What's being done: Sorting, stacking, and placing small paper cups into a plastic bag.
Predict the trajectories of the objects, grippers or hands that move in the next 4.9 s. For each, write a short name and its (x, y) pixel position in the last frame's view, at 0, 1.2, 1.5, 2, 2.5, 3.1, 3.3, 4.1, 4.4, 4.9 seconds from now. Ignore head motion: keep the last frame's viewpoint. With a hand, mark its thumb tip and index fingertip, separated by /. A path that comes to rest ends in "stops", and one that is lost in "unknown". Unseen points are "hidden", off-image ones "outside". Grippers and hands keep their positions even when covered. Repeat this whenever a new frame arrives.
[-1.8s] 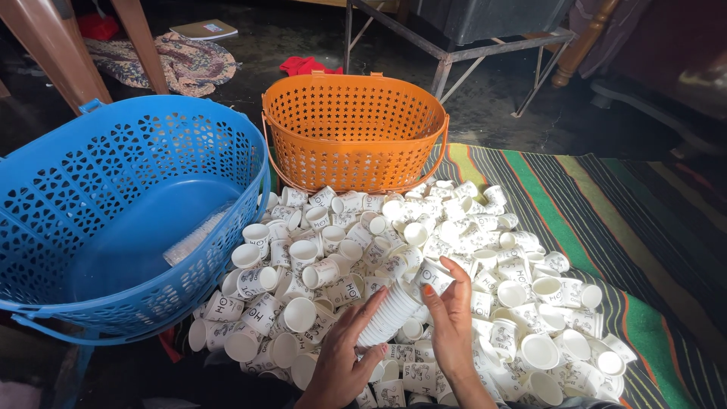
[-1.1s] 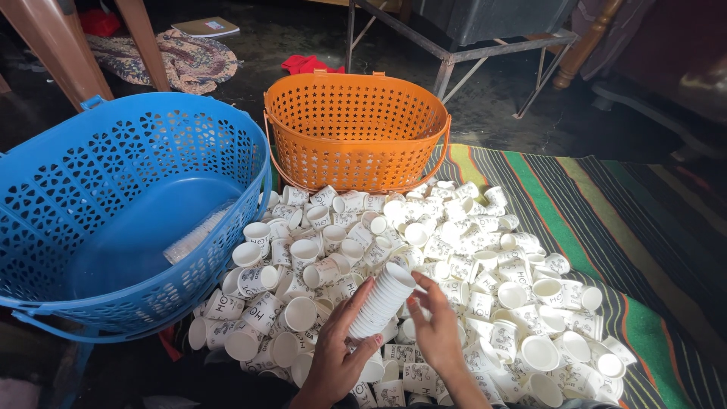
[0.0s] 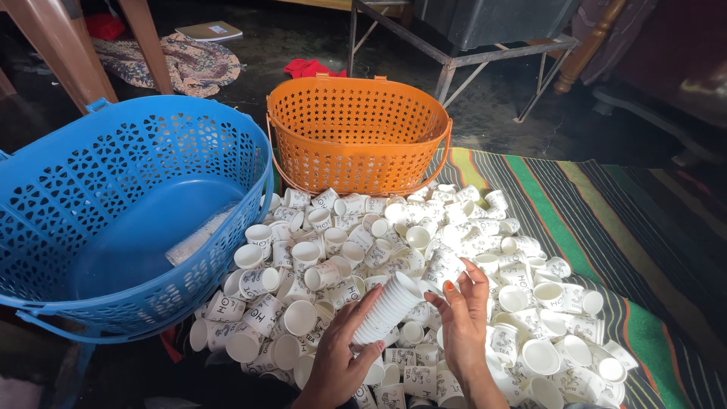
tall stack of paper cups: (385, 310) (376, 299) (380, 302) (386, 313) (394, 318) (382, 303) (382, 301) (388, 309) (398, 323) (395, 320)
left hand: (381, 344)/(377, 287) (374, 334)/(361, 279) (376, 338)/(368, 281) (380, 346)/(380, 289) (382, 352)/(388, 295) (378, 341)/(369, 283) (377, 339)/(367, 282) (378, 345)/(377, 287) (383, 356)/(389, 298) (381, 357)/(387, 298)
right hand: (447, 289)/(459, 261) (381, 330)/(373, 313) (423, 293)/(423, 281) (452, 289)/(452, 282) (450, 289)/(445, 277) (413, 312)/(416, 286) (375, 357)/(379, 309) (467, 285)/(463, 263) (461, 284)/(452, 266) (432, 292)/(415, 278)

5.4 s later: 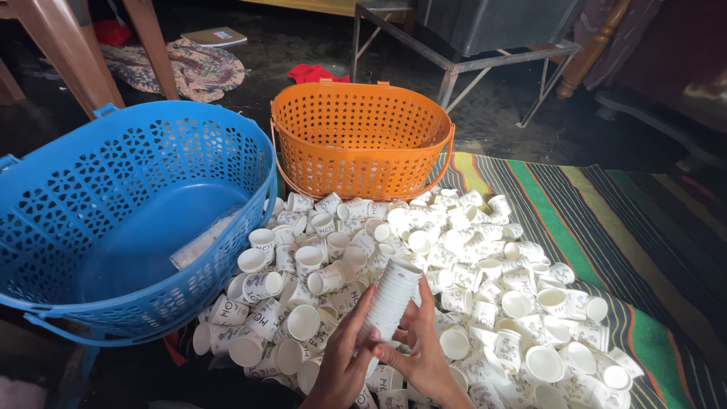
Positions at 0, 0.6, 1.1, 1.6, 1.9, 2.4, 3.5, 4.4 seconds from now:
tall stack of paper cups: (389, 303) (395, 306) (374, 359) (343, 383) (327, 387) (400, 342) (497, 289) (473, 291)
clear plastic bag: hidden hidden hidden (297, 403) (297, 403) (327, 352) (314, 333) (304, 333)
left hand: (375, 327)/(371, 287) (45, 356)/(127, 360) (240, 257)/(254, 263) (241, 244)/(256, 250) (238, 243)/(253, 251) (356, 350)/(338, 268) (372, 332)/(387, 269) (379, 338)/(384, 278)
right hand: (378, 342)/(425, 275) (379, 331)/(408, 279) outside/(355, 323) outside/(331, 377) outside/(316, 395) (401, 389)/(378, 325) (455, 313)/(473, 269) (435, 316)/(448, 284)

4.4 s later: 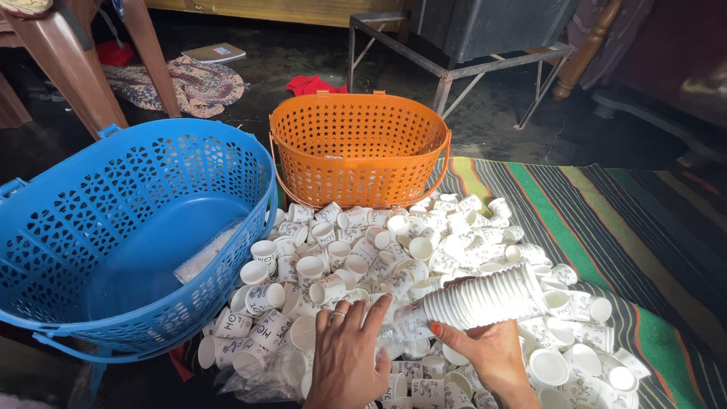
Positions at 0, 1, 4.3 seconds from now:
tall stack of paper cups: (471, 302) (416, 322) (399, 338)
clear plastic bag: (304, 350) (300, 357) (339, 316)
left hand: (378, 353)/(382, 291) (389, 350)/(378, 303) (408, 352)/(386, 279)
right hand: (434, 329)/(446, 296) (464, 341)/(485, 266) outside

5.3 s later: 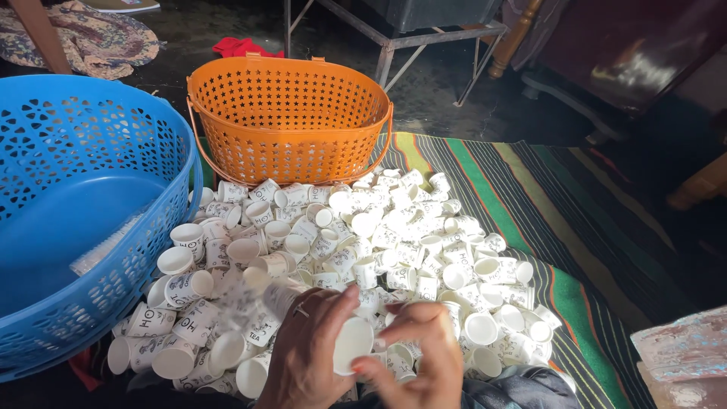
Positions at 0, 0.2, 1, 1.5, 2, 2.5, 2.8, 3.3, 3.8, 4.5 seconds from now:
tall stack of paper cups: (329, 327) (306, 299) (311, 306) (308, 308) (295, 314) (310, 296) (314, 320) (280, 297) (272, 304) (269, 300)
clear plastic bag: (278, 301) (280, 279) (273, 277) (293, 297) (285, 303) (305, 290) (308, 315) (286, 300) (275, 305) (281, 301)
left hand: (378, 348)/(345, 290) (376, 355)/(378, 335) (274, 298)/(280, 273) (365, 317)/(345, 306) (283, 299)/(291, 291) (364, 318)/(342, 299) (268, 293)/(282, 277) (333, 307)/(316, 295) (321, 301)/(306, 292) (297, 298)/(285, 283)
right hand: (355, 363)/(367, 337) (378, 347)/(374, 299) (370, 328)/(376, 319) (357, 324)/(373, 337) (351, 341)/(374, 349) (357, 323)/(371, 302) (347, 344)/(352, 318) (362, 321)/(374, 313) (339, 345)/(350, 325) (373, 329)/(376, 302)

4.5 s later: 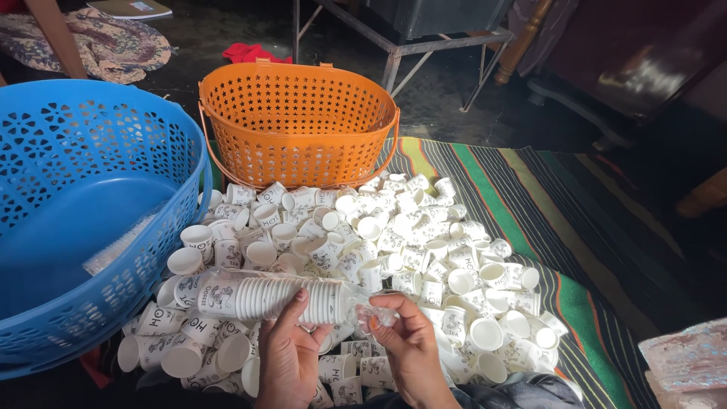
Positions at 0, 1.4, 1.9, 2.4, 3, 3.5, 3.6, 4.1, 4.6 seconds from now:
tall stack of paper cups: (273, 299) (46, 237) (46, 253) (46, 275) stops
clear plastic bag: (284, 300) (46, 237) (46, 253) (46, 275) stops
white printed paper cup: hidden hidden hidden hidden (281, 299) (291, 300) (291, 299) (287, 300) (308, 306)
white printed paper cup: hidden hidden hidden hidden hidden hidden hidden (325, 334) (356, 305)
left hand: (300, 297)/(288, 282) (48, 277)/(19, 254) (69, 258)/(27, 249) unknown
right hand: (376, 328)/(379, 301) (367, 324)/(367, 320) (358, 326)/(357, 323) (348, 320)/(346, 319) (327, 337)/(325, 332) (319, 381)/(315, 372) (324, 385)/(316, 373) (322, 357)/(312, 313) (347, 314)/(351, 288)

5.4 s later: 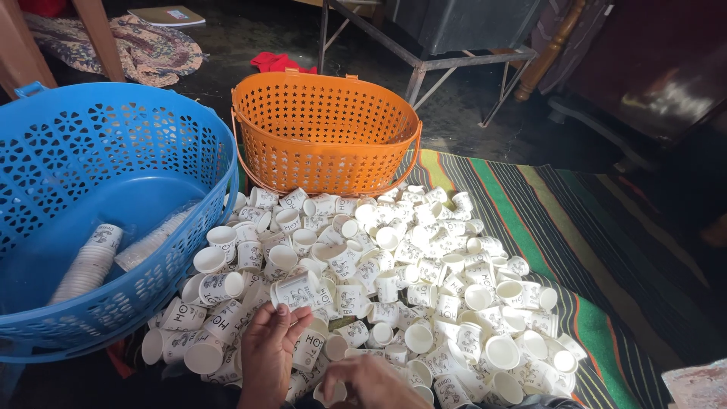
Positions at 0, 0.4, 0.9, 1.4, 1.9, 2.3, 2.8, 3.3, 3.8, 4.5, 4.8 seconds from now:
white printed paper cup: (295, 292) (305, 290) (327, 308) (334, 303) (313, 294) (333, 309) (326, 301) (311, 296) (308, 296) (304, 286) (304, 285)
white printed paper cup: (331, 393) (340, 334) (368, 302) hidden hidden hidden hidden hidden hidden hidden hidden
white printed paper cup: (351, 365) (351, 365) (351, 365) (351, 365) (356, 314) (381, 302) hidden hidden hidden hidden hidden
white printed paper cup: hidden hidden hidden hidden hidden hidden hidden (343, 259) (353, 282) hidden hidden
left hand: (282, 308)/(291, 305) (291, 306)/(302, 304) (310, 318)/(320, 318) (311, 316)/(324, 314) (295, 306)/(307, 301) (315, 315)/(325, 315) (304, 312)/(316, 307) (289, 310)/(299, 304) (292, 308)/(301, 301) (283, 305)/(293, 297) (281, 303)/(292, 298)
right hand: (336, 398)/(333, 388) (346, 356)/(331, 319) (366, 312)/(379, 288) (336, 337)/(355, 288) (359, 335)/(353, 301) (376, 308)/(385, 291) (358, 292)/(362, 270) (333, 272)/(356, 254) (355, 299)/(372, 272) (313, 272)/(316, 254) (315, 264)/(319, 253)

